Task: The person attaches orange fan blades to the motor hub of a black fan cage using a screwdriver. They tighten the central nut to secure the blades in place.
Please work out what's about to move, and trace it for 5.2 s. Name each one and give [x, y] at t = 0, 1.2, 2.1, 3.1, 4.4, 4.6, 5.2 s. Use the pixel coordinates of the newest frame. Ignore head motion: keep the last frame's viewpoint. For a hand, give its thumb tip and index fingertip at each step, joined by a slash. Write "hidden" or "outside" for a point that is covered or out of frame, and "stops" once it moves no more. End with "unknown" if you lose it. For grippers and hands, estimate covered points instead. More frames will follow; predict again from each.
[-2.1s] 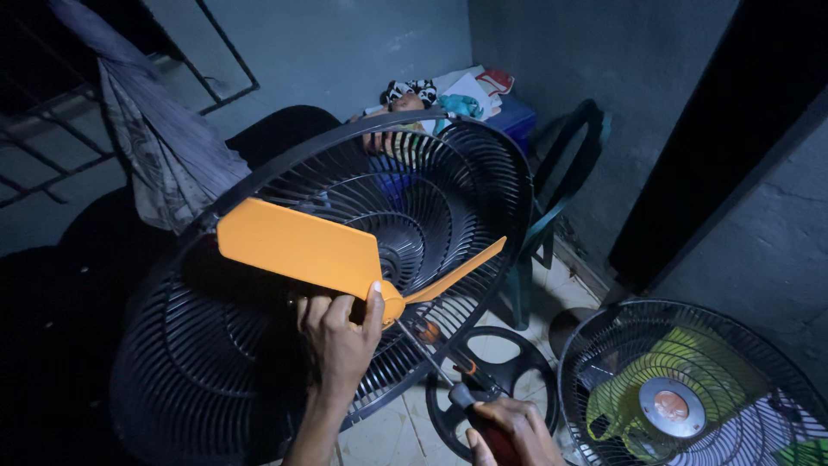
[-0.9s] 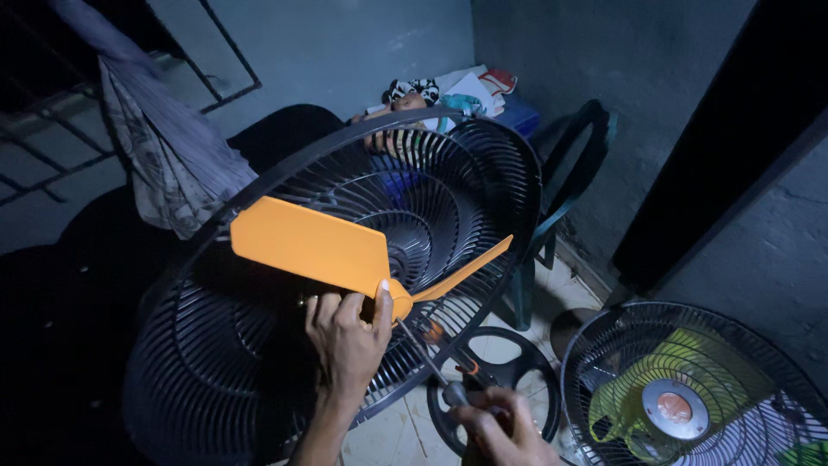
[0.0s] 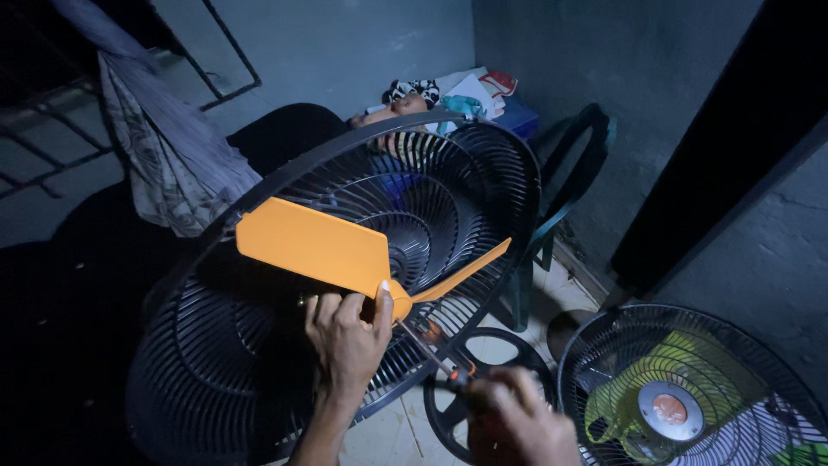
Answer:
orange and black screwdriver: [463, 382] [481, 343] [411, 207] [383, 184] [391, 198] [505, 245] [468, 312]
left hand: [385, 289]/[368, 305] [389, 321]/[362, 292] [368, 302]/[357, 279] [388, 304]/[367, 297] [391, 306]/[373, 281] [376, 303]/[365, 294] [388, 301]/[367, 301]
right hand: [481, 411]/[471, 382] [500, 372]/[489, 336] [416, 207]/[414, 145] [413, 192]/[384, 145] [416, 218]/[402, 139] [511, 270]/[527, 214] [479, 333]/[489, 318]

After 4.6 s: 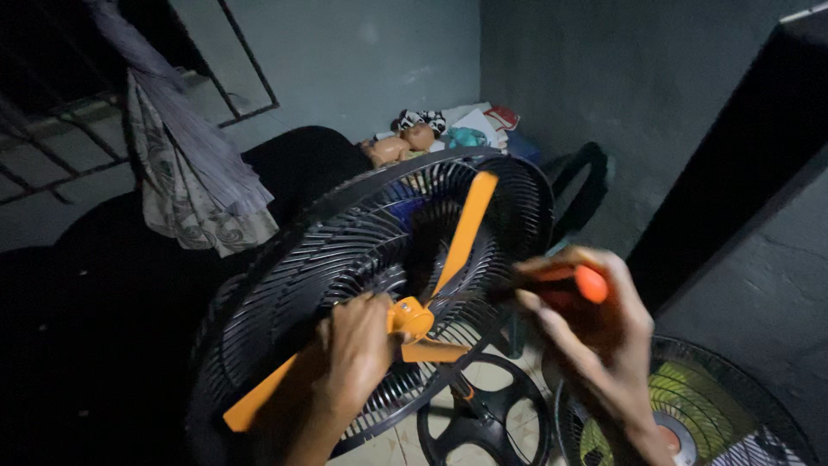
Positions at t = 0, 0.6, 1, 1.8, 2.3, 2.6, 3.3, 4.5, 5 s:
orange and black screwdriver: [537, 285] [488, 344] [455, 361] [449, 345] [452, 349] [464, 335] [462, 347] [459, 344] [463, 332]
left hand: [392, 328]/[381, 318] [411, 329]/[389, 327] [404, 322]/[378, 341] [399, 325]/[383, 331] [403, 323]/[382, 332] [405, 324]/[382, 334] [403, 326]/[381, 347] [403, 325]/[380, 336] [405, 325]/[383, 326]
right hand: [541, 309]/[560, 258] [498, 365]/[508, 351] [464, 392]/[463, 377] [459, 379]/[462, 360] [467, 394]/[464, 367] [477, 363]/[477, 338] [476, 374]/[481, 343] [465, 377]/[471, 353] [475, 360]/[483, 333]

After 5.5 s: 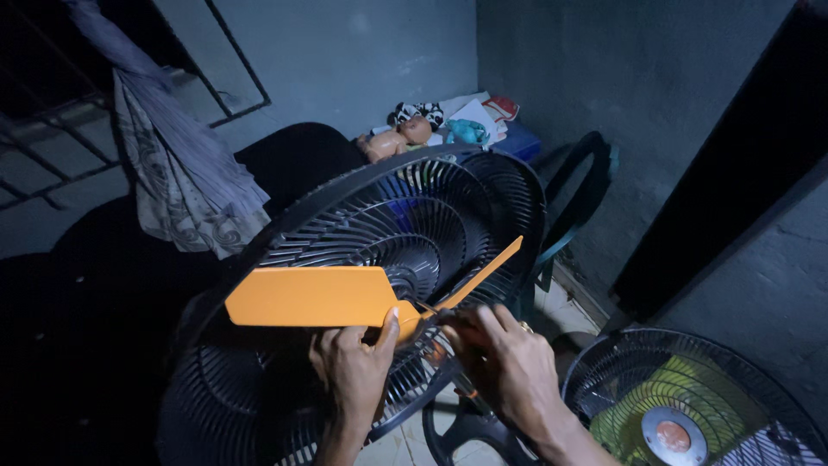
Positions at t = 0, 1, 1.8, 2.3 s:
orange and black screwdriver: [450, 320] [449, 336] [448, 338] [460, 357]
left hand: [394, 317]/[374, 325] [395, 323]/[373, 327] [390, 319]/[368, 330] [389, 358]/[353, 323]
right hand: [457, 340]/[471, 320] [458, 370]/[458, 345] [456, 361]/[455, 337] [467, 371]/[473, 349]

